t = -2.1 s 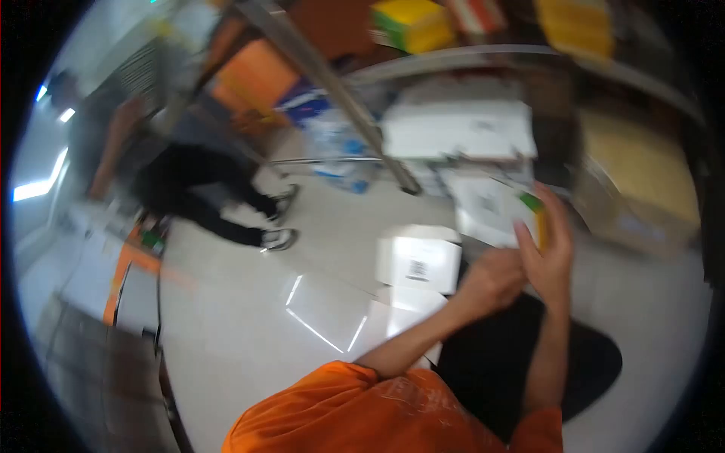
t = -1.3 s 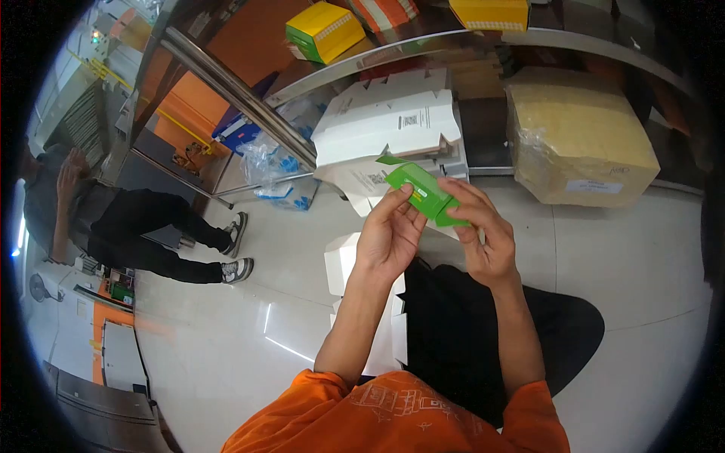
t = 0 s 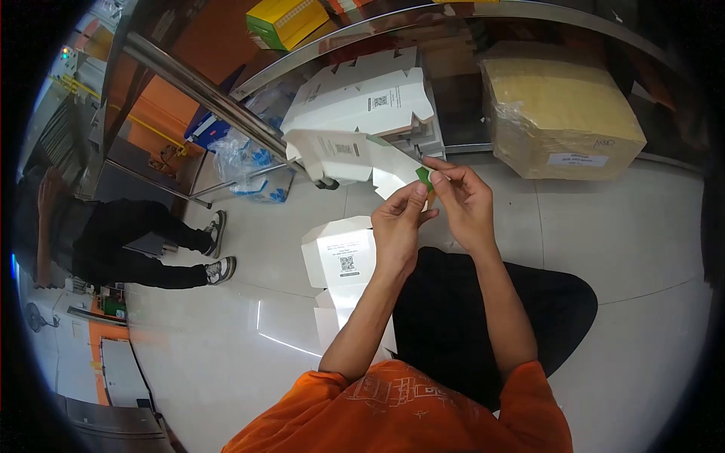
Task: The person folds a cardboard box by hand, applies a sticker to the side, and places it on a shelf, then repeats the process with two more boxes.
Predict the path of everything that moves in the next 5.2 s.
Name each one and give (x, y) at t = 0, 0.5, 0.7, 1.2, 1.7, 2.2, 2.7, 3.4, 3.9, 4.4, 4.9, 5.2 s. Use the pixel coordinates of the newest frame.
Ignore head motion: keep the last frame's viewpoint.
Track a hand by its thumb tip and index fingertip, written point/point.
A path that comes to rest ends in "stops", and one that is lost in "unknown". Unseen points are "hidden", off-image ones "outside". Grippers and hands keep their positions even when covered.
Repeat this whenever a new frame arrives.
printed orange, green and yellow food box: (374, 161) (373, 121) (371, 123) (353, 152) (356, 169) (347, 182) (336, 164) (361, 213) (378, 227) (360, 232) stops
left hand: (421, 183)/(428, 180) (428, 192)/(430, 178) (424, 190)/(426, 176) (419, 200)/(420, 186) (411, 220)/(404, 211) (412, 207)/(411, 200) (365, 176)/(361, 159) (400, 204)/(395, 197) (399, 227)/(387, 208) unknown
right hand: (438, 172)/(435, 170) (441, 187)/(445, 183) (438, 187)/(442, 182) (438, 203)/(443, 198) (426, 231)/(438, 222) (405, 230)/(419, 212) (409, 209)/(382, 175) (422, 197)/(423, 184) (419, 200)/(425, 196) (414, 221)/(418, 212) (412, 216)/(415, 206) (419, 220)/(425, 211)

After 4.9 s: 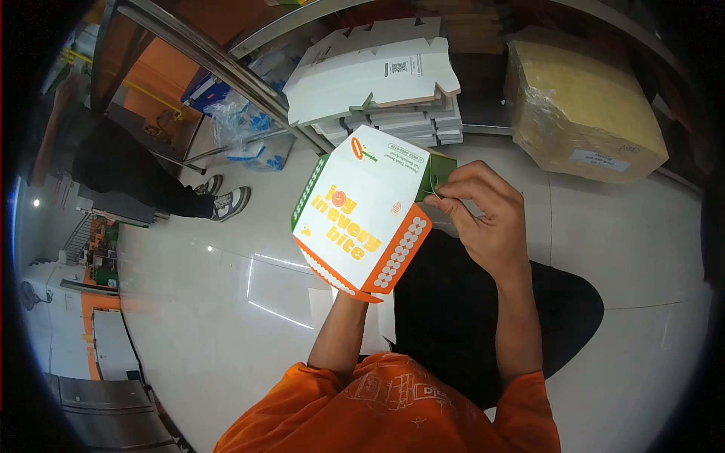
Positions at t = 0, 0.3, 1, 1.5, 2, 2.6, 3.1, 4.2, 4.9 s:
printed orange, green and yellow food box: (369, 210) (371, 215) (387, 236) (367, 205) (382, 183) (395, 196) (410, 199) (401, 197) (420, 210)
right hand: (438, 199)/(443, 188) (444, 204)/(452, 194) (445, 198)/(452, 160) (443, 181)/(435, 170) (414, 202)/(416, 185) (443, 173)/(451, 166) (466, 157)/(469, 165) (443, 176)/(446, 172) (447, 183)/(454, 177)

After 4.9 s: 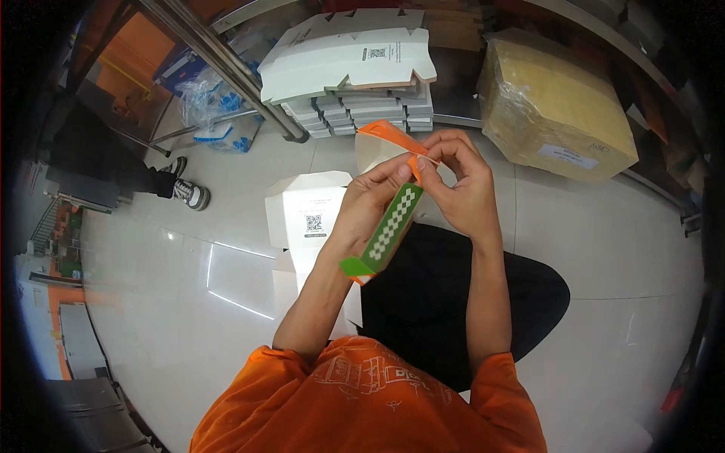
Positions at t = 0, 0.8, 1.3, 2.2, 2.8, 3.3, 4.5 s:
printed orange, green and yellow food box: (391, 187) (396, 215) (389, 210) (402, 169) (402, 168) (336, 126) (345, 132)
left hand: (407, 160)/(419, 159) (369, 192)/(388, 186) (357, 186)/(377, 179) (417, 159)/(419, 144) (417, 170)/(411, 145) (329, 110)/(331, 98) (425, 188)/(424, 161)
right hand: (420, 161)/(426, 157) (434, 180)/(436, 172) (428, 184)/(435, 182) (432, 161)/(431, 155) (414, 152)/(423, 141) (377, 198)/(388, 153) (432, 132)/(420, 129)

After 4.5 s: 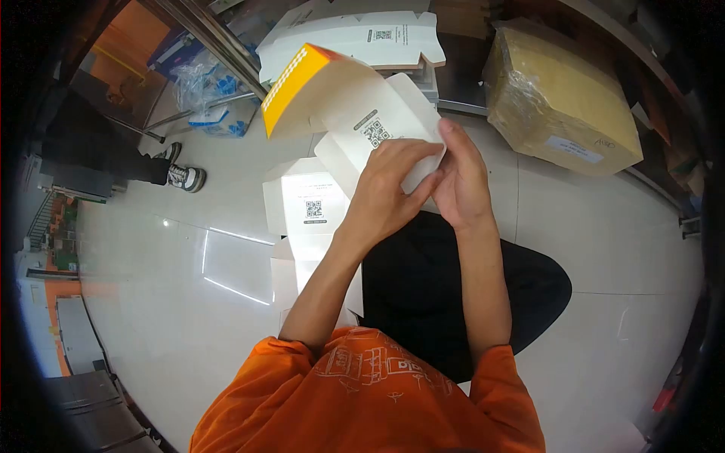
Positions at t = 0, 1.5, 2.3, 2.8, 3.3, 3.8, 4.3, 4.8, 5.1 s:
printed orange, green and yellow food box: (351, 113) (342, 105) (341, 106) (327, 109) (324, 136) (325, 119) (340, 100) (332, 117) (328, 116)
left hand: (434, 174)/(434, 146) (400, 147)/(402, 133) (401, 146)/(400, 131) (398, 145)/(402, 126) (405, 151)/(405, 133) (396, 144)/(397, 131) (404, 149)/(407, 131) (373, 120)/(380, 120) (337, 108)/(354, 102)
right hand: (445, 117)/(431, 113) (413, 147)/(413, 140) (407, 149)/(413, 141) (409, 148)/(418, 141) (408, 155)/(420, 149) (416, 151)/(418, 142) (411, 151)/(416, 145) (386, 171)/(414, 109) (377, 180)/(390, 120)

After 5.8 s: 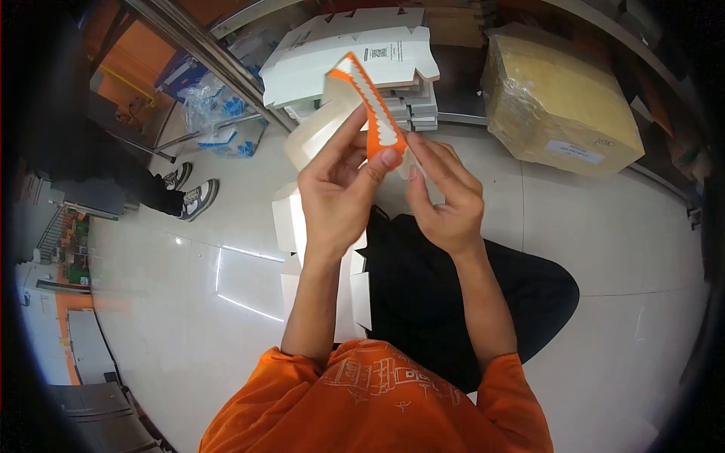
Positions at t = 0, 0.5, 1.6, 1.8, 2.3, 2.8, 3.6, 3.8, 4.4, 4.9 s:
printed orange, green and yellow food box: (349, 125) (389, 177) (409, 193) (411, 191) (408, 188) (401, 179) (395, 180) (395, 189) (406, 197) (410, 214)
left hand: (398, 149)/(374, 109) (385, 166)/(390, 146) (393, 173)/(389, 166) (397, 173)/(397, 157) (386, 165)/(393, 150) (388, 164)/(402, 157) (376, 166)/(380, 159) (376, 161)/(382, 154) (420, 170)/(410, 155) (366, 143)/(363, 135)
right hand: (405, 172)/(409, 133) (417, 166)/(422, 157) (428, 193)/(434, 188) (425, 189)/(430, 186) (425, 177)/(429, 177) (421, 171)/(426, 170) (405, 177)/(404, 167) (408, 181)/(412, 180) (421, 170)/(421, 163) (428, 146)/(424, 152)

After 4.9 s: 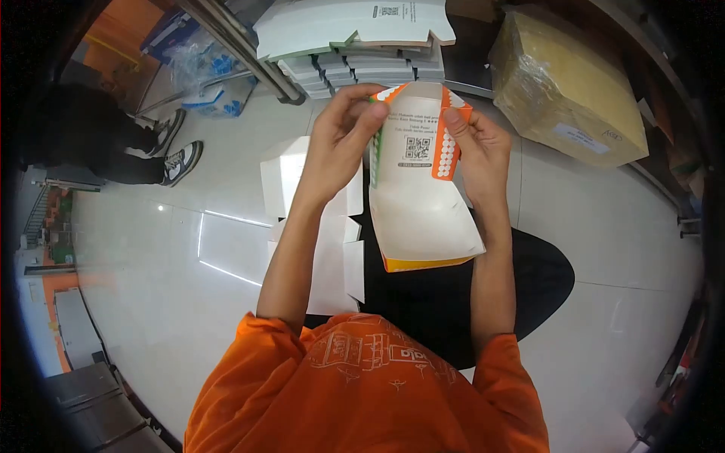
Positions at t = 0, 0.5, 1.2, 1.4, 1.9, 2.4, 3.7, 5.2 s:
printed orange, green and yellow food box: (421, 181) (409, 215) (414, 200) (423, 183) (647, 93) hidden hidden hidden
flat white box blank with QR code: (315, 221) (315, 221) (315, 221) (315, 221) (315, 221) (315, 221) (315, 214) (375, 147)
left hand: (382, 98)/(375, 90) (391, 114)/(383, 145) (370, 95)/(370, 135) (377, 75)/(373, 115) unknown
right hand: (446, 110)/(439, 116) (447, 130)/(436, 163) (452, 119)/(435, 140) (453, 123)/(446, 141) (672, 82)/(662, 72) unknown

